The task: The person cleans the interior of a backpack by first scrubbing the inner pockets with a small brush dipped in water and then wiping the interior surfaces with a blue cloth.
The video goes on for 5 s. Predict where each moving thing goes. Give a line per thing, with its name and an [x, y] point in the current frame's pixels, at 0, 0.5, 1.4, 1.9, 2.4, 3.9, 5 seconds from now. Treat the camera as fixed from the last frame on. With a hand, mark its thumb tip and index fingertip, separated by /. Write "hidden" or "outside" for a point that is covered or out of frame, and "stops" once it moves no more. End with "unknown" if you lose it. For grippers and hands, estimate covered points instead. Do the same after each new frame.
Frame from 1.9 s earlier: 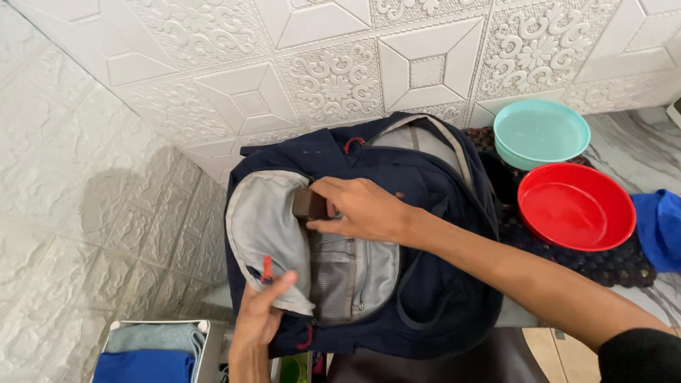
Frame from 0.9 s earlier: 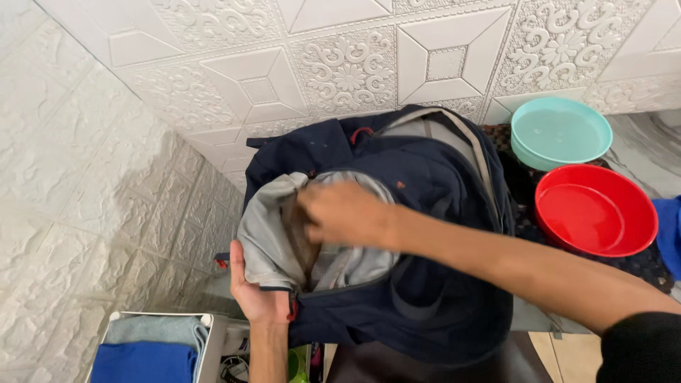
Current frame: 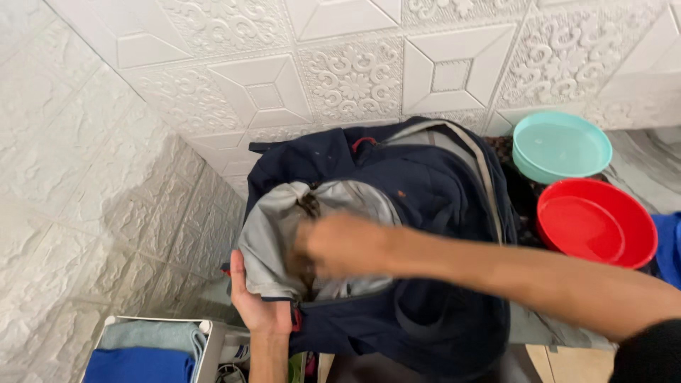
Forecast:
brown wooden scrub brush: [301, 255] [315, 228] [313, 228] [305, 269] [297, 214] [346, 208] [287, 261]
left hand: [238, 260]/[259, 236] [238, 260]/[259, 236] [237, 262]/[259, 239] [238, 265]/[256, 242] [235, 263]/[256, 239] [250, 252]/[248, 229] [228, 262]/[239, 241]
right hand: [324, 260]/[313, 251] [317, 240]/[316, 235] [329, 237]/[322, 243] [328, 274]/[308, 257] [313, 233]/[310, 207] [349, 232]/[367, 220] [299, 281]/[300, 256]

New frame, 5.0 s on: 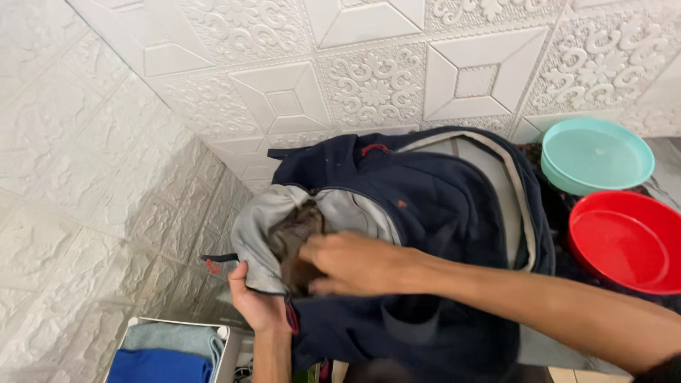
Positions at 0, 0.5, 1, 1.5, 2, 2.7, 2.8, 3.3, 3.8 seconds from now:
navy backpack with gray lining: [396, 250] [394, 255] [393, 257] [394, 256] [396, 254] [385, 254] [382, 251] [379, 251] [373, 251]
brown wooden scrub brush: [303, 270] [316, 202] [316, 218] [308, 219] [346, 186] [585, 120] [593, 127] [647, 103] [667, 168]
left hand: [245, 269]/[256, 247] [249, 269]/[262, 243] [249, 269]/[262, 243] [250, 269]/[262, 246] [250, 271]/[261, 244] [246, 275]/[253, 254] [246, 275]/[253, 256] [243, 276]/[243, 266] [242, 275]/[243, 260]
right hand: [315, 292]/[316, 265] [314, 227]/[321, 197] [320, 242]/[318, 212] [317, 252]/[323, 232] [348, 212]/[349, 196] [570, 141]/[585, 122] [578, 147]/[595, 127] [612, 132]/[629, 108] [650, 188]/[668, 154]

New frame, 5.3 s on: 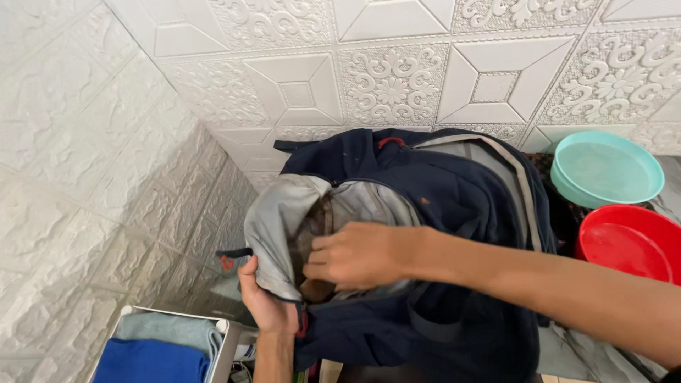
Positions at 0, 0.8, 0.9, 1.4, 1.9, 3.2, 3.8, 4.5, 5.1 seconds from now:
brown wooden scrub brush: [316, 287] [313, 234] [311, 258] [315, 257] [320, 269] [311, 274] [313, 218] [310, 246] [308, 272]
right hand: [332, 270]/[314, 267] [330, 243]/[308, 239] [331, 256]/[307, 250] [334, 273]/[313, 259] [341, 277]/[312, 260] [303, 293]/[335, 280] [305, 257]/[334, 242] [309, 268]/[334, 250] [306, 303]/[336, 282]

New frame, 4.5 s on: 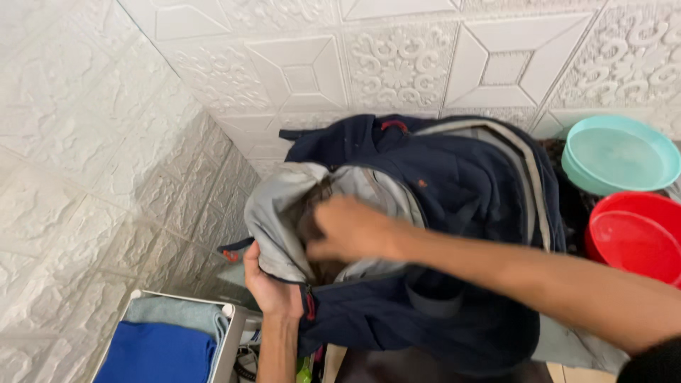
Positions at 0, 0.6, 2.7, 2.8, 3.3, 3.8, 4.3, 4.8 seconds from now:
navy backpack with gray lining: [406, 243] [405, 243] [372, 233] [374, 232] [380, 236] [391, 243] [400, 243] [405, 243]
brown wooden scrub brush: [314, 231] [312, 256] outside [678, 138] outside [679, 201] [321, 268] [314, 293]
left hand: [259, 248]/[274, 227] [256, 243]/[276, 229] [251, 247]/[260, 224] [250, 250]/[257, 228] [255, 249]/[262, 224] [253, 259]/[258, 240] [257, 252]/[271, 232] [259, 251]/[268, 239]
right hand: [313, 252]/[338, 235] [309, 286]/[339, 266] [671, 191]/outside [651, 161]/[665, 136] [657, 165]/[667, 137] [670, 215]/outside [345, 252]/[316, 248] [328, 270]/[315, 272]

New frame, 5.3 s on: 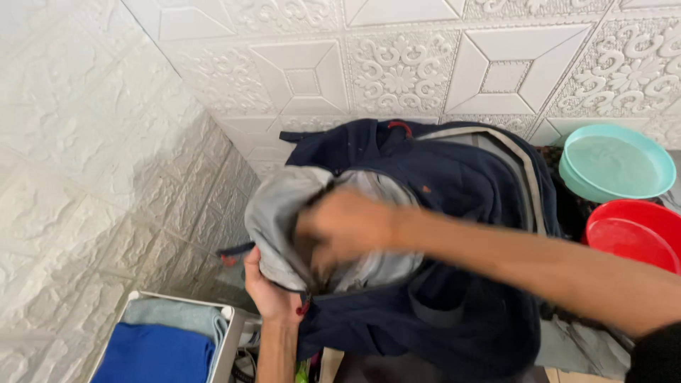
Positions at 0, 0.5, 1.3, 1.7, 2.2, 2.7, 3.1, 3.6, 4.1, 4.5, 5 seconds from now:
navy backpack with gray lining: [404, 249] [406, 251] [407, 255] [421, 259] [423, 256] [419, 259] stops
brown wooden scrub brush: [308, 247] [318, 209] [327, 230] [323, 272] [318, 307] [335, 214] [316, 306] [314, 260] [322, 270] [317, 237] [315, 302]
left hand: [261, 258]/[272, 248] [259, 251]/[276, 236] [254, 258]/[273, 237] [272, 250]/[295, 233] [275, 248]/[301, 237] [280, 248]/[308, 232] [279, 250]/[312, 238] [279, 249]/[309, 235] [280, 251]/[308, 236] [283, 249]/[304, 231] [279, 253]/[312, 237]
right hand: [319, 280]/[310, 254] [318, 243]/[319, 212] [323, 258]/[329, 221] [325, 306]/[316, 253] [322, 338]/[306, 292] [326, 272]/[317, 226] [318, 323]/[306, 270] [311, 310]/[298, 254] [321, 302]/[303, 253] [314, 285]/[306, 235] [313, 316]/[300, 265]

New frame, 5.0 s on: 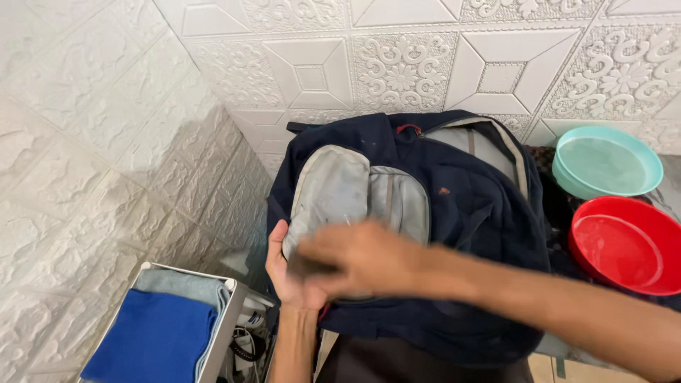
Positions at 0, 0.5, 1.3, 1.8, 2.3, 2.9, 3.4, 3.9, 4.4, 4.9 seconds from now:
brown wooden scrub brush: [311, 265] [319, 239] [356, 181] [322, 296] [316, 227] [338, 217] [328, 301] [379, 142] [453, 116] [587, 102]
left hand: [281, 227]/[313, 214] [285, 225]/[315, 211] [284, 221]/[311, 204] [292, 227]/[322, 217] [293, 226]/[324, 211] [286, 220]/[319, 201] [281, 222]/[308, 205] [287, 227]/[318, 205] [275, 199]/[315, 191] [330, 172]/[339, 173]
right hand: [309, 276]/[299, 233] [309, 275]/[304, 230] [342, 230]/[343, 190] [318, 311]/[309, 262] [307, 280]/[303, 223] [327, 250]/[324, 207] [333, 302]/[325, 265] [365, 171]/[369, 136] [440, 122]/[449, 91] [573, 131]/[583, 93]

